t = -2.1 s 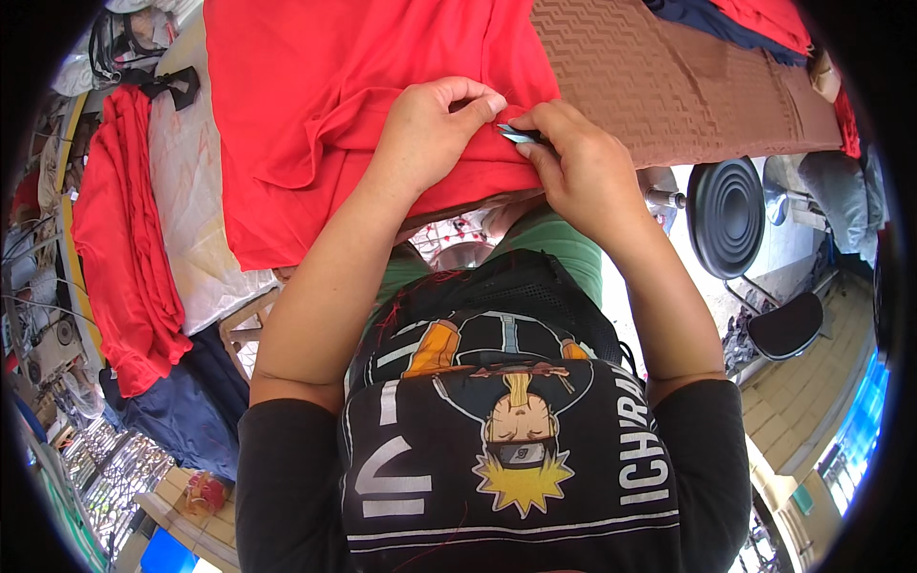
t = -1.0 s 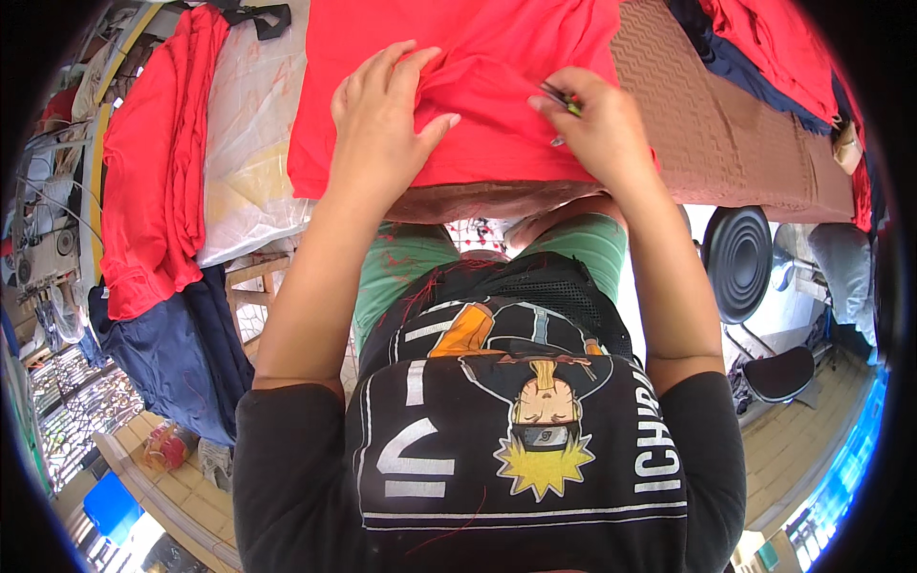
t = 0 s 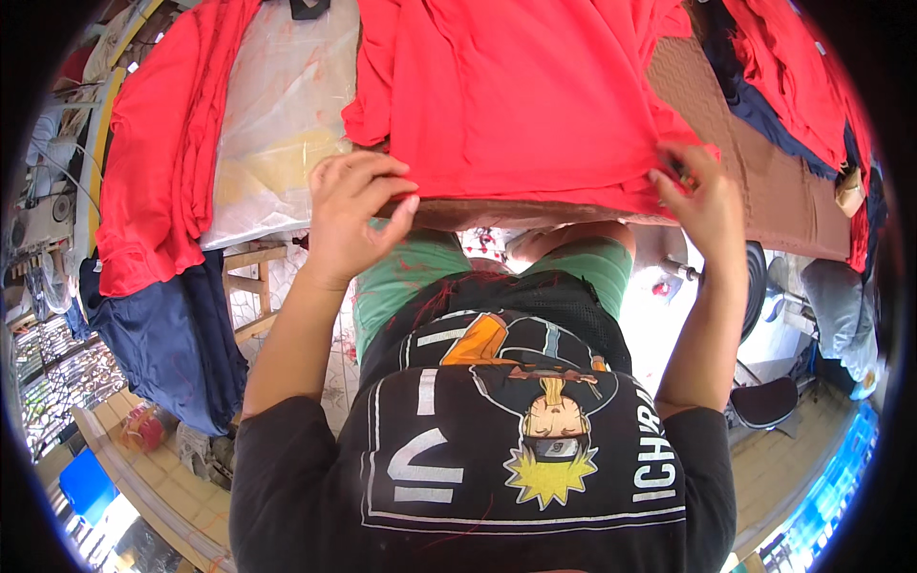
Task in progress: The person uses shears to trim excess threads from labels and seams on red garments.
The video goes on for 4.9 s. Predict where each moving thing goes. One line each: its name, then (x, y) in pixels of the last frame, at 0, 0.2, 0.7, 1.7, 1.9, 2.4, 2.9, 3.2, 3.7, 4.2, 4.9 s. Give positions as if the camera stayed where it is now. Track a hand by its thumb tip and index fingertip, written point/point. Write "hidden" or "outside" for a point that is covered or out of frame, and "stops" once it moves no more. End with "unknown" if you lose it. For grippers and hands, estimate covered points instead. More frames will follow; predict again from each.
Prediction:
red shirt: (523, 93) (516, 85) (518, 89) (515, 93) (515, 92) (510, 91) stops
thread snips: (676, 172) (608, 121) (549, 138) (546, 152) (537, 152) (529, 138) (582, 100) (581, 139) (592, 144) (657, 153) (525, 109)
left hand: (399, 184)/(413, 175) (495, 133)/(502, 117) (498, 139)/(492, 130) (497, 148)/(499, 148) (498, 149)/(500, 149) (492, 151)/(494, 146) (255, 191)/(252, 174) (487, 196)/(485, 175) (429, 233)/(422, 211) (329, 115)/(346, 106) (468, 145)/(459, 113)
right hand: (661, 166)/(665, 134) (590, 129)/(590, 95) (553, 144)/(546, 129) (543, 160)/(546, 146) (536, 161)/(538, 148) (531, 144)/(533, 131) (571, 111)/(577, 89) (570, 153)/(575, 129) (576, 163)/(582, 133) (641, 157)/(633, 132) (521, 115)/(528, 93)

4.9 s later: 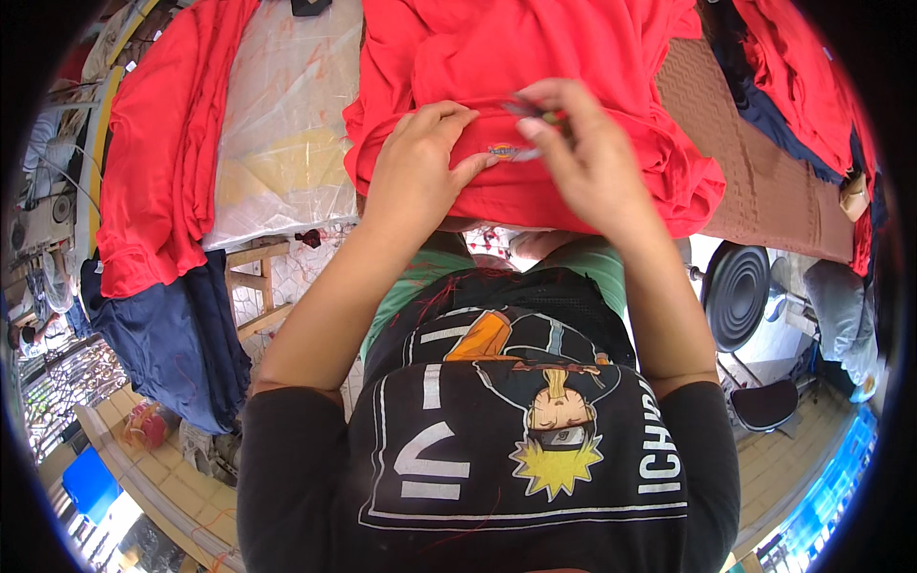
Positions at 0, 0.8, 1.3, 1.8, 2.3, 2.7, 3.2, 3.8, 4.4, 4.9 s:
thread snips: (539, 113) (511, 145) (511, 148) (516, 153) (528, 150) (601, 104) (627, 129) (637, 135) (636, 130) (747, 255)
left hand: (480, 147)/(470, 114) (471, 121)/(467, 123) (470, 181)/(466, 153) (462, 150)/(461, 151) (421, 222)/(422, 211) (295, 233)/(281, 217) (399, 275)/(389, 265) (474, 221)/(483, 224) (412, 264)/(409, 264) (379, 181)/(364, 160)
right hand: (535, 119)/(542, 97) (506, 154)/(504, 139) (509, 156)/(509, 144) (512, 160)/(510, 149) (523, 156)/(520, 142) (591, 120)/(595, 94) (614, 139)/(618, 111) (622, 144)/(626, 117) (622, 143)/(628, 116) (674, 543)/(636, 540)

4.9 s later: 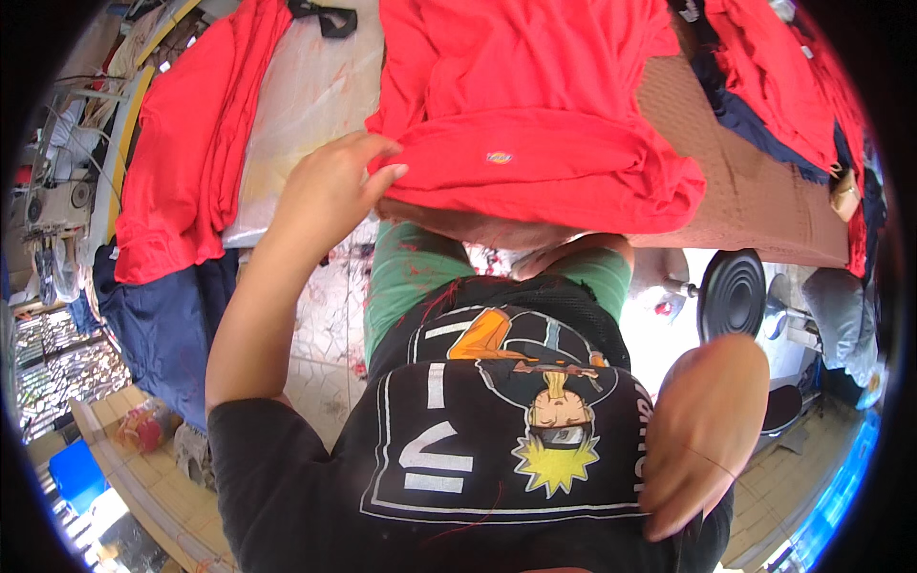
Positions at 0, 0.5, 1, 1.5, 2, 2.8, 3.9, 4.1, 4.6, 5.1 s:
red shirt: (523, 115) (473, 35) (469, 22) outside (450, 99) (436, 106) (445, 101) (443, 100) (439, 103) (433, 107)
thread snips: (709, 212) (810, 361) (700, 31) hidden (612, 163) (587, 152) (618, 150) (607, 155) (601, 164) (596, 169)
left hand: (392, 182)/(379, 164) (171, 81)/(177, 76) (424, 127)/(411, 93) (241, 84)/(237, 77) (351, 140)/(342, 118) (490, 270)/(483, 254) (561, 163)/(562, 134) (560, 165)/(561, 141) (566, 165)/(566, 156) (563, 147)/(557, 146)
right hand: (686, 505)/(644, 504) (780, 363)/(756, 344) (676, 22)/(669, 23) outside (583, 159)/(574, 157) (562, 150)/(571, 156) (582, 154)/(578, 147) (578, 162)/(576, 158) (587, 163)/(588, 158) (593, 172)/(594, 162)

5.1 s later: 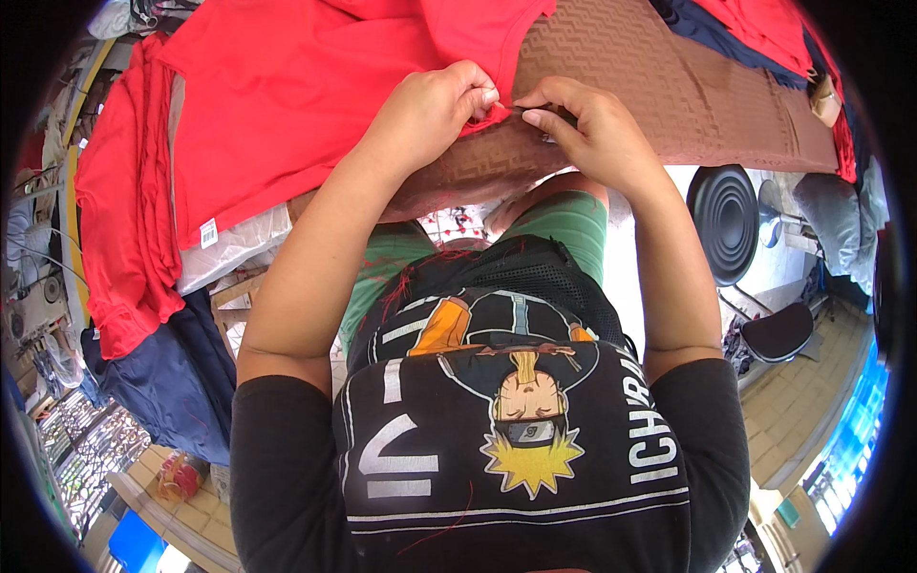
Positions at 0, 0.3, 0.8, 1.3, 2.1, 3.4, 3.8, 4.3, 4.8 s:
thread snips: (533, 112) (524, 108) (520, 111) (556, 130) (530, 105) (539, 120) (515, 143) (500, 146) (487, 151)
left hand: (489, 94)/(482, 95) (490, 94)/(483, 95) (490, 102)/(484, 96) (419, 188)/(429, 160) (474, 102)/(470, 99) (454, 151)/(446, 130) (455, 178)/(456, 164) (443, 149)/(445, 146) (446, 150)/(448, 147)
right hand: (530, 116)/(530, 104) (521, 114)/(518, 100) (516, 118)/(518, 104) (543, 131)/(527, 101) (501, 112)/(506, 98) (527, 132)/(533, 101) (508, 154)/(510, 134) (509, 159)/(506, 138) (495, 164)/(491, 142)

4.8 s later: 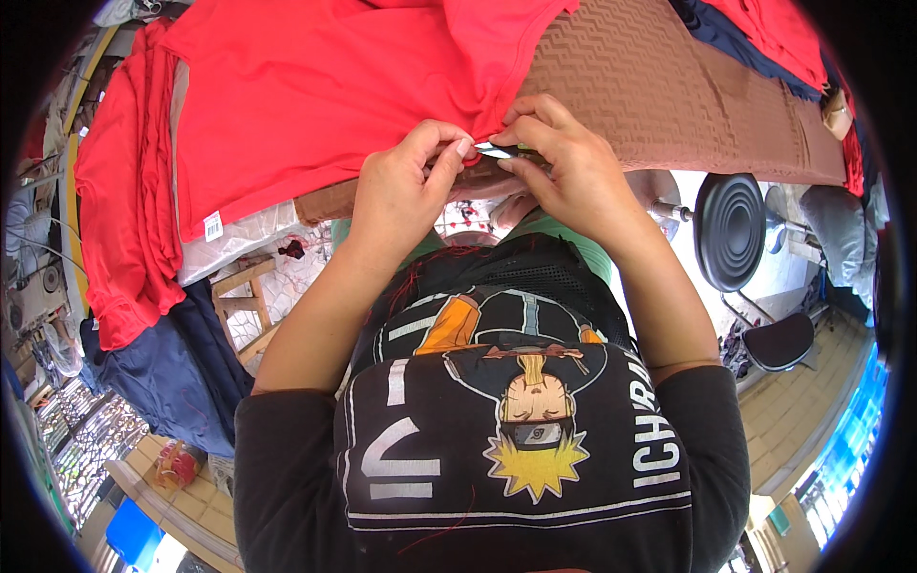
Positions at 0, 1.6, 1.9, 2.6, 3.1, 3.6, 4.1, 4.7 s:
red shirt: (344, 93) (360, 54) (358, 54) (363, 56) (363, 66) (357, 72) (366, 58) (345, 63)
thread snips: (504, 149) (586, 82) (596, 88) (593, 96) (590, 100) (528, 133) (608, 101) (540, 101)
left hand: (462, 146)/(463, 143) (508, 177)/(501, 162) (503, 131)/(495, 93) (492, 147)/(475, 160) (491, 135)/(485, 122) (501, 133)/(488, 124) (445, 146)/(439, 139) (488, 110)/(486, 89)
right hand: (512, 163)/(509, 140) (544, 77)/(538, 92) (550, 88)/(543, 109) (547, 98)/(536, 118) (543, 104)/(538, 114) (532, 149)/(546, 133) (588, 114)/(605, 86) (531, 109)/(515, 80)

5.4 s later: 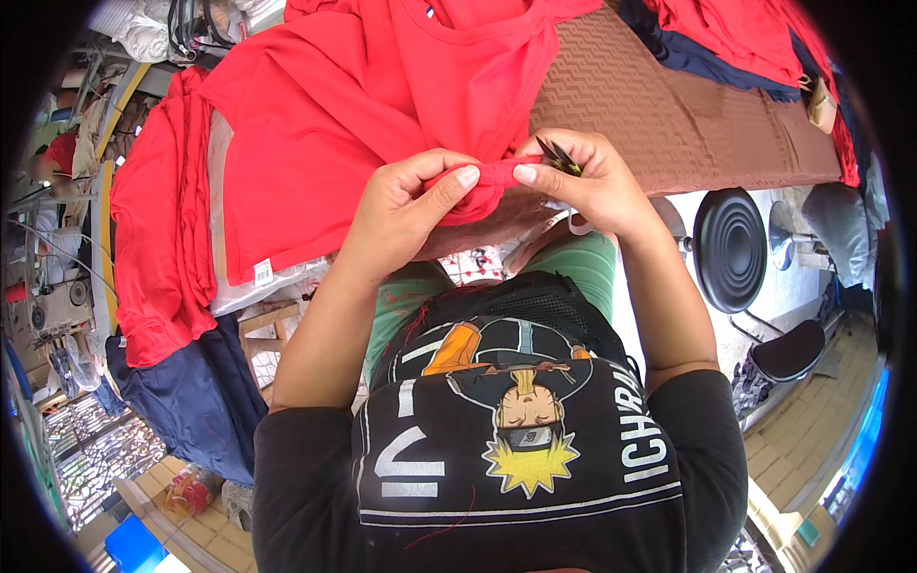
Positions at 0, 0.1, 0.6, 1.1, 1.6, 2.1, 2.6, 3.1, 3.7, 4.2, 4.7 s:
red shirt: (365, 126) (370, 123) (377, 80) (386, 61) (375, 112) (370, 123) (370, 119) (366, 118) (467, 73) (412, 17) (411, 110)
thread snips: (560, 159) (562, 168) (600, 116) (627, 86) (600, 188) (602, 186) (573, 171) (546, 162) (811, 134) (792, 45) (716, 115)
left hand: (469, 179)/(481, 178) (478, 191)/(481, 188) (534, 64)/(526, 38) (511, 80)/(523, 54) (505, 158)/(523, 136) (514, 157)/(528, 149) (491, 140)/(514, 140) (494, 145)/(518, 150) (462, 115)/(423, 75) (326, 87)/(243, 54) outside
right hand: (516, 175)/(515, 176) (517, 189)/(519, 186) (570, 120)/(560, 121) (581, 73)/(581, 79) (531, 175)/(537, 133) (545, 172)/(557, 160) (553, 187)/(566, 149) (542, 178)/(550, 152) (761, 86)/(768, 69) (768, 14)/outside (682, 106)/(674, 83)

